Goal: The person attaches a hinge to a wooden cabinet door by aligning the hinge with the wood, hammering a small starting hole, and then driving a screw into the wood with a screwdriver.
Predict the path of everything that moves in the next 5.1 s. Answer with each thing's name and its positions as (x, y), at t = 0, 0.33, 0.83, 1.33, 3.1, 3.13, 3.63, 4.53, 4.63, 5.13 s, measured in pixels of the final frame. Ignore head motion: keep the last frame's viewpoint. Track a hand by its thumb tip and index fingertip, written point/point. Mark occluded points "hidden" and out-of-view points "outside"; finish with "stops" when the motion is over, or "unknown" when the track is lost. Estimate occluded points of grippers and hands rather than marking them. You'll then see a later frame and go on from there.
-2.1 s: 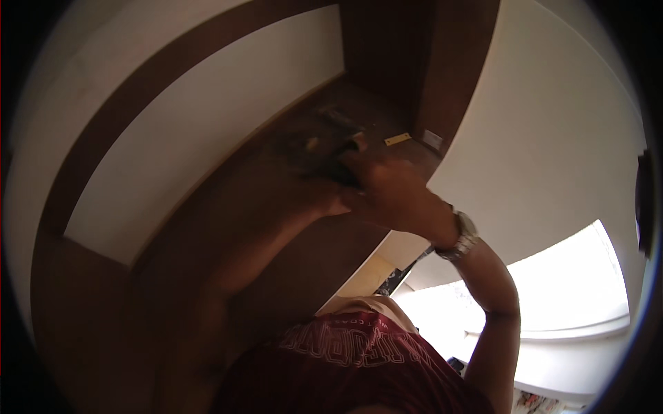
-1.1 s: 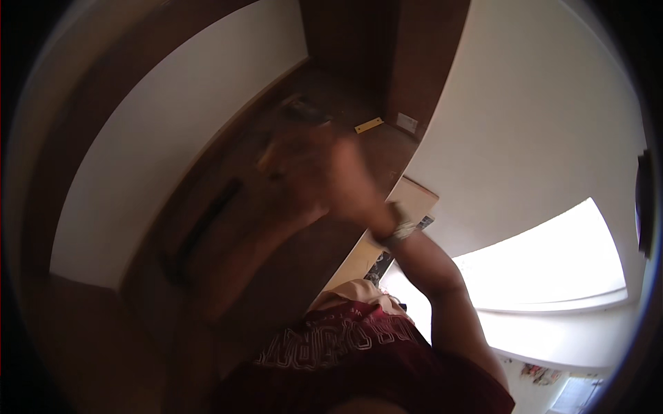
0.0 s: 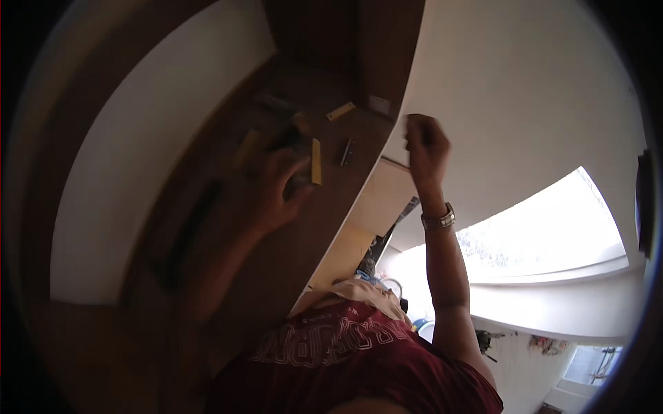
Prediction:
light wooden cabinet door with hinges: (383, 197) (380, 201) (368, 203) (375, 219) (573, 150) (577, 143) (576, 22) (549, 70) (540, 60) (538, 65)
left hand: (310, 187)/(312, 166) (309, 195)/(316, 171) (284, 200)/(290, 177) (289, 197)/(294, 180) unknown
right hand: (399, 127)/(397, 123) (392, 171)/(391, 166) (373, 189)/(374, 185) (389, 224)/(389, 221) (548, 258)/(546, 245) (540, 259)/(533, 238) (527, 199)/(520, 171) (522, 182)/(516, 159) stops

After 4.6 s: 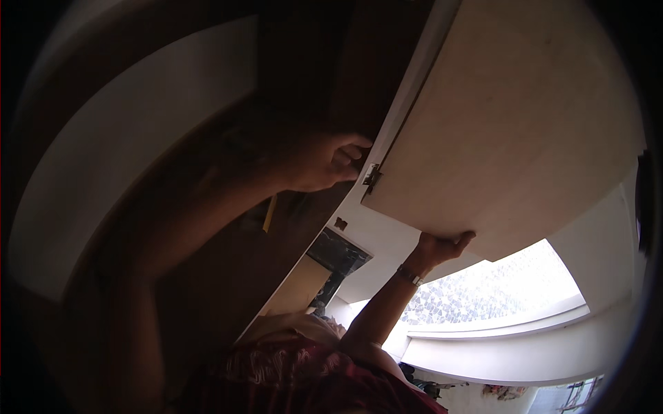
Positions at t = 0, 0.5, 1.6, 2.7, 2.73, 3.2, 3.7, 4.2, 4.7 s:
light wooden cabinet door with hinges: (508, 124) (507, 130) (489, 120) (485, 129) (484, 130) (479, 134) (476, 129) (473, 130) (481, 135)
clear screw packet with yellow header: (265, 214) (265, 214) (265, 214) (265, 214) (265, 214) (273, 210) (266, 208) (270, 214) (280, 212)
left hand: (364, 172)/(371, 150) (377, 176)/(381, 173) (307, 157)/(311, 153) (312, 152)/(314, 148) (310, 150)/(310, 148) (282, 213)/(265, 208) (271, 215)/(262, 212) (275, 224)/(268, 216) (275, 230)/(274, 225)

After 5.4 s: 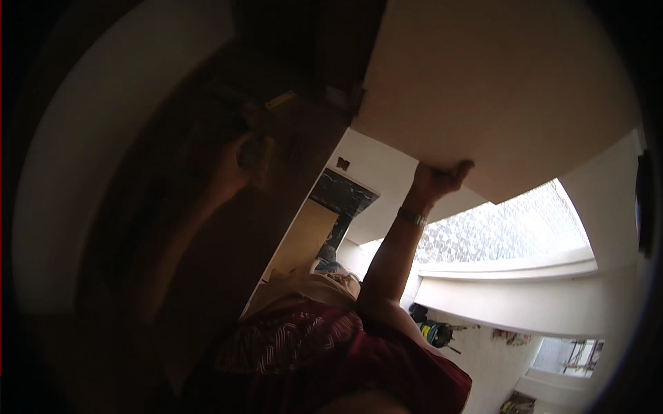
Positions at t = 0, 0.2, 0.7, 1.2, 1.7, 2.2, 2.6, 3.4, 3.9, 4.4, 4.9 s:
light wooden cabinet door with hinges: (487, 83) (498, 84) (506, 59) (501, 64) (537, 16) (522, 58) (505, 72) (514, 76) (515, 66) (507, 61) (523, 43)
clear screw packet with yellow header: (258, 159) (262, 156) (268, 136) (269, 127) (251, 120) stops
left hand: (265, 177)/(255, 136) (264, 167)/(258, 125) (274, 149)/(268, 109) (275, 145)/(272, 107) (378, 46)/(362, 24) (427, 10)/(412, 18) (433, 6)/(414, 12) outside/(414, 1) outside/(402, 4) (352, 7)/(359, 9) (358, 19)/(362, 10)
right hand: (474, 170)/(469, 142) (478, 166)/(472, 141) (481, 166)/(474, 140) (479, 172)/(468, 142) (471, 175)/(460, 146) (427, 178)/(422, 157) (335, 283)/(335, 274) (350, 266)/(347, 259) (545, 198)/(561, 199) (552, 162)/(568, 166) (572, 119)/(597, 129)

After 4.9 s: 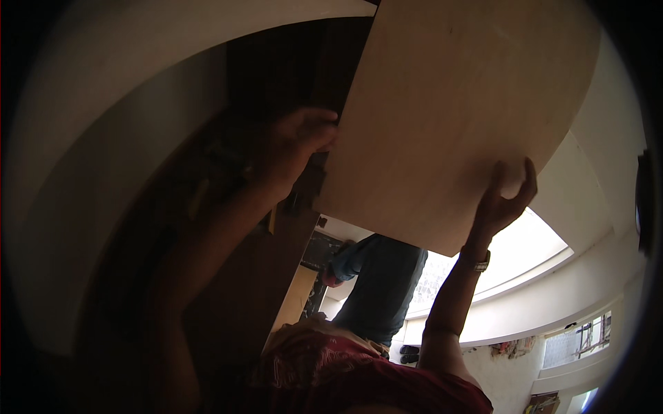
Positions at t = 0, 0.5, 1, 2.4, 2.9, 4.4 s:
light wooden cabinet door with hinges: (456, 114) (439, 139) stops
clear screw packet with yellow header: (270, 219) (270, 219) (270, 219) (253, 187) (277, 180) (300, 172)
left hand: (330, 129)/(331, 116) (335, 145)/(341, 146) (326, 188)/(327, 162) (263, 191)/(254, 189) (280, 183)/(277, 170) (314, 178)/(314, 176)
right hand: (500, 163)/(524, 162) (357, 160)/(352, 149) (351, 175)/(346, 167) (328, 199)/(323, 191) (330, 199)/(325, 193) (327, 196)/(320, 185)

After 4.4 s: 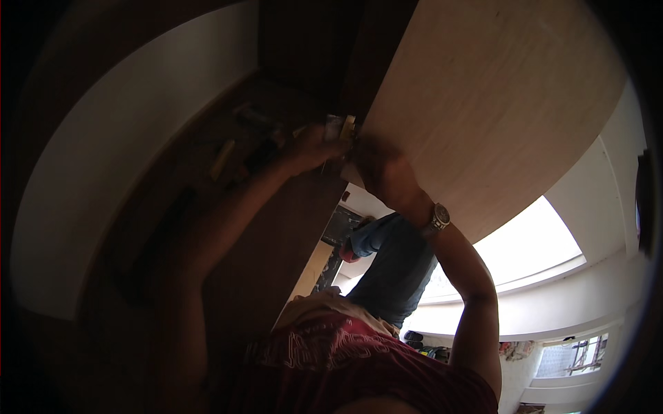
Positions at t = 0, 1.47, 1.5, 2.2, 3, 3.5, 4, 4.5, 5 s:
left hand: (345, 144)/(345, 144) (341, 144)/(340, 144) (341, 142)/(340, 143) (344, 143)/(340, 143) (347, 142)/(338, 143) (346, 141)/(340, 140) (343, 139)/(338, 139) (351, 139)/(341, 138) (347, 140)/(332, 139)
right hand: (359, 163)/(354, 151) (353, 168)/(352, 161) (352, 167)/(351, 161) (352, 167)/(350, 163) (354, 170)/(350, 152) (353, 173)/(347, 155) (347, 171)/(345, 149) (346, 168)/(346, 152) (349, 175)/(349, 153)

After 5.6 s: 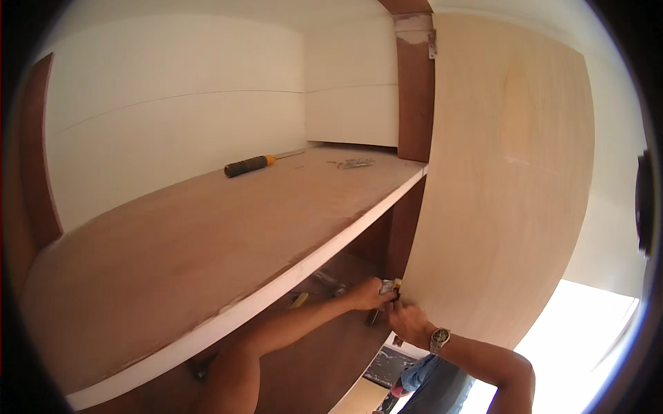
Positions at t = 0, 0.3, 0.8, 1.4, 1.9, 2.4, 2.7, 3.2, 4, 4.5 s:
clear screw packet with yellow header: (393, 286) (394, 282) (395, 284) (385, 282) (381, 278) (386, 280) stops
black and orange screwdriver: (259, 162) (259, 162) (259, 162) (231, 159) (324, 244) (431, 330) (425, 325) (427, 323) (424, 322) (414, 321)
right hand: (393, 320)/(394, 309) (398, 318)/(396, 307) (321, 141)/(318, 130) (249, 166)/(236, 163) (475, 155)/(482, 132) (441, 345)/(458, 339) (435, 338)/(450, 331) (438, 336)/(452, 330) (435, 335)/(445, 328) (426, 341)/(424, 327)

